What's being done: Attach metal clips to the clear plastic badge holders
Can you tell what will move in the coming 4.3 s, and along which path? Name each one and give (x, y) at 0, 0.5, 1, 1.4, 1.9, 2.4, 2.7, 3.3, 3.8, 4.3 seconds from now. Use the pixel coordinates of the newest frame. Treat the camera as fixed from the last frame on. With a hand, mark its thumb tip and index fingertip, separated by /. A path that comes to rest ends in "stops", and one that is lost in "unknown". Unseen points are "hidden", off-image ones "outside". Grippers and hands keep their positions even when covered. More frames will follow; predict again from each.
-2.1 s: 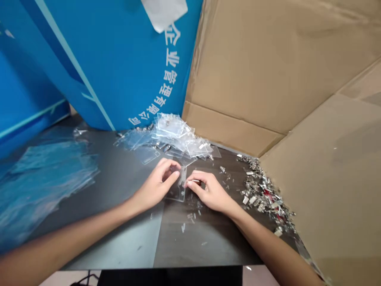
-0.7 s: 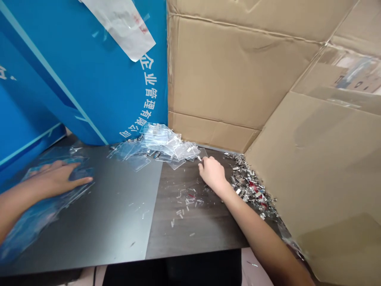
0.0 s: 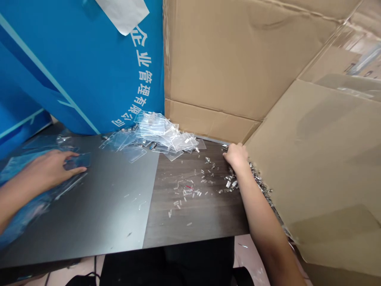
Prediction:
clear plastic badge holder: (74, 162) (78, 147) (142, 154) (162, 170) (159, 170) (159, 170) (157, 171) (152, 171) (154, 173) (156, 176)
metal badge clip: hidden hidden hidden hidden hidden hidden hidden hidden (190, 177) (177, 184)
left hand: (86, 164)/(77, 158) (70, 145)/(71, 149) (144, 149)/(144, 149) (164, 172)/(167, 153) (162, 167)/(154, 165) (163, 167)/(160, 165) (162, 171)/(164, 166) (156, 177)/(156, 168) (163, 180)/(156, 175) (165, 185)/(157, 178)
right hand: (225, 153)/(229, 150) (230, 157)/(230, 151) (230, 154)/(229, 152) (226, 152)/(225, 151) (224, 155)/(225, 154) (222, 152)/(224, 153) (221, 151)/(222, 152) (212, 148)/(210, 152) (182, 166)/(179, 173) (172, 167)/(168, 173)

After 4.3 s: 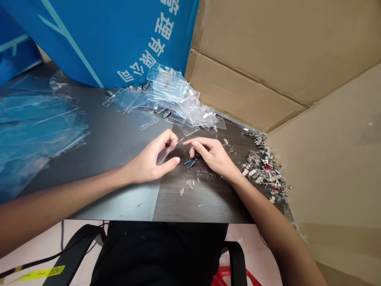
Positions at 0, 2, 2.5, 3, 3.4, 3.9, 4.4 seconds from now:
clear plastic badge holder: (171, 149) (175, 150) (176, 148) (178, 149) (180, 148) (181, 149) (184, 153)
metal badge clip: (192, 162) (185, 160) (185, 160) (185, 160) (188, 156) (192, 152) (194, 153)
left hand: (180, 161)/(172, 152) (186, 169)/(184, 149) (184, 168)/(184, 150) (175, 162)/(187, 155) (176, 155)/(186, 154) (176, 158)/(188, 151) (178, 163)/(194, 157)

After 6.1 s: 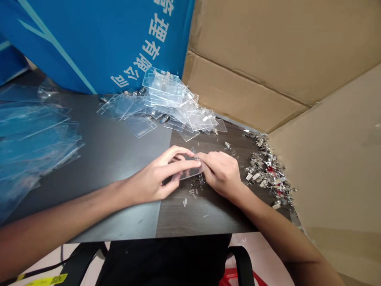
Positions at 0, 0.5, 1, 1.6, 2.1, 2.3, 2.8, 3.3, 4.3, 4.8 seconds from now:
clear plastic badge holder: (188, 168) (185, 158) (183, 155) (185, 157) (188, 164) (186, 161) (186, 161) (186, 164) (187, 169) (187, 169)
left hand: (177, 172)/(200, 166) (180, 166)/(201, 156) (176, 157)/(191, 148) (179, 163)/(195, 157) (174, 168)/(203, 162) (172, 166)/(200, 157) (173, 169)/(201, 158) (173, 170)/(203, 156) (176, 171)/(205, 159) (177, 174)/(204, 158)
right hand: (201, 158)/(194, 159) (198, 159)/(194, 163) (196, 158)/(191, 165) (197, 157)/(197, 167) (194, 163)/(200, 169) (196, 161)/(194, 166) (199, 158)/(197, 164) (201, 159)/(196, 158) (203, 158)/(202, 160) (202, 159)/(202, 161)

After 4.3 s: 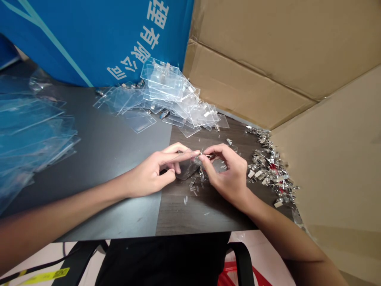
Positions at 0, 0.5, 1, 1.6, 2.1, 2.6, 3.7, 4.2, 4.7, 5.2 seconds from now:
clear plastic badge holder: (188, 166) (188, 166) (188, 166) (187, 164) (163, 110) (157, 69) (162, 76) stops
clear plastic badge holder: hidden hidden hidden hidden hidden hidden hidden (105, 110) (192, 145) (193, 153)
metal badge clip: hidden hidden hidden hidden hidden hidden (191, 167) (191, 176) (206, 149) (207, 156)
left hand: (176, 168)/(207, 156) (177, 171)/(205, 154) (178, 171)/(206, 155) (178, 166)/(205, 155) (167, 97)/(165, 98) (163, 55)/(153, 40) unknown
right hand: (204, 155)/(204, 157) (204, 155)/(204, 158) (204, 155)/(203, 155) (204, 156)/(200, 159) (201, 147)/(199, 137) (222, 134)/(219, 129) (253, 149)/(249, 142) (194, 180)/(194, 182) (201, 151)/(198, 155) (199, 157)/(199, 166)

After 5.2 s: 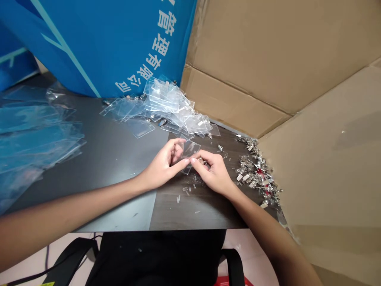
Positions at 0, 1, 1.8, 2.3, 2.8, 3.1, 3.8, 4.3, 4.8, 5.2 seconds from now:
clear plastic badge holder: (186, 156) (183, 158) (184, 156) (183, 154) (183, 154) (183, 152) (157, 75) (159, 95) (160, 141) (156, 150)
metal badge clip: (201, 160) (190, 159) (192, 160) (191, 160) (191, 161) (186, 161) hidden hidden hidden hidden
left hand: (191, 159)/(187, 143) (183, 158)/(189, 134) (187, 157)/(188, 136) (189, 157)/(185, 133) (188, 158)/(184, 135) (180, 152)/(182, 134) (164, 74)/(156, 69) (160, 89)/(158, 78) (161, 128)/(165, 127) (165, 156)/(169, 143)
right hand: (191, 159)/(191, 167) (187, 162)/(186, 172) (189, 164)/(184, 167) (185, 165)/(181, 159) (183, 164)/(182, 162) (189, 159)/(185, 160) (205, 141)/(199, 138) (211, 138)/(205, 136) (209, 140)/(203, 140) (207, 143)/(201, 143)

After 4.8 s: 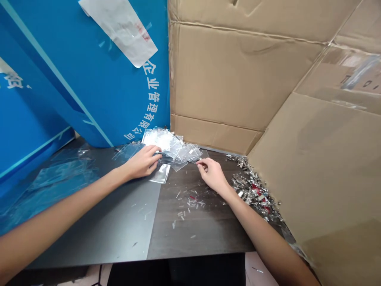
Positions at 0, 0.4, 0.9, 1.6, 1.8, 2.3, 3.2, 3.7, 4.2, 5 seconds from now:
clear plastic badge holder: (160, 173) (156, 181) (152, 181) (151, 181) (149, 168) (166, 137) hidden hidden hidden hidden
bunch of clear badge holders with clips: (162, 143) (162, 143) (162, 143) (162, 143) (162, 143) (162, 143) (162, 143) (162, 143) (170, 146) (156, 177)
left hand: (159, 162)/(163, 161) (163, 186)/(167, 173) (154, 190)/(157, 183) (151, 173)/(160, 170) (148, 163)/(159, 160) (165, 131)/(173, 128) (168, 150)/(170, 132) (170, 149)/(171, 134) (170, 155)/(169, 132) (142, 199)/(148, 174)
right hand: (200, 166)/(195, 166) (198, 168)/(193, 169) (197, 169)/(193, 171) (196, 170)/(192, 172) (196, 171)/(192, 172) (195, 173)/(191, 175) (195, 173)/(191, 175) (195, 174)/(191, 176) (198, 170)/(194, 172) (220, 164)/(225, 161)

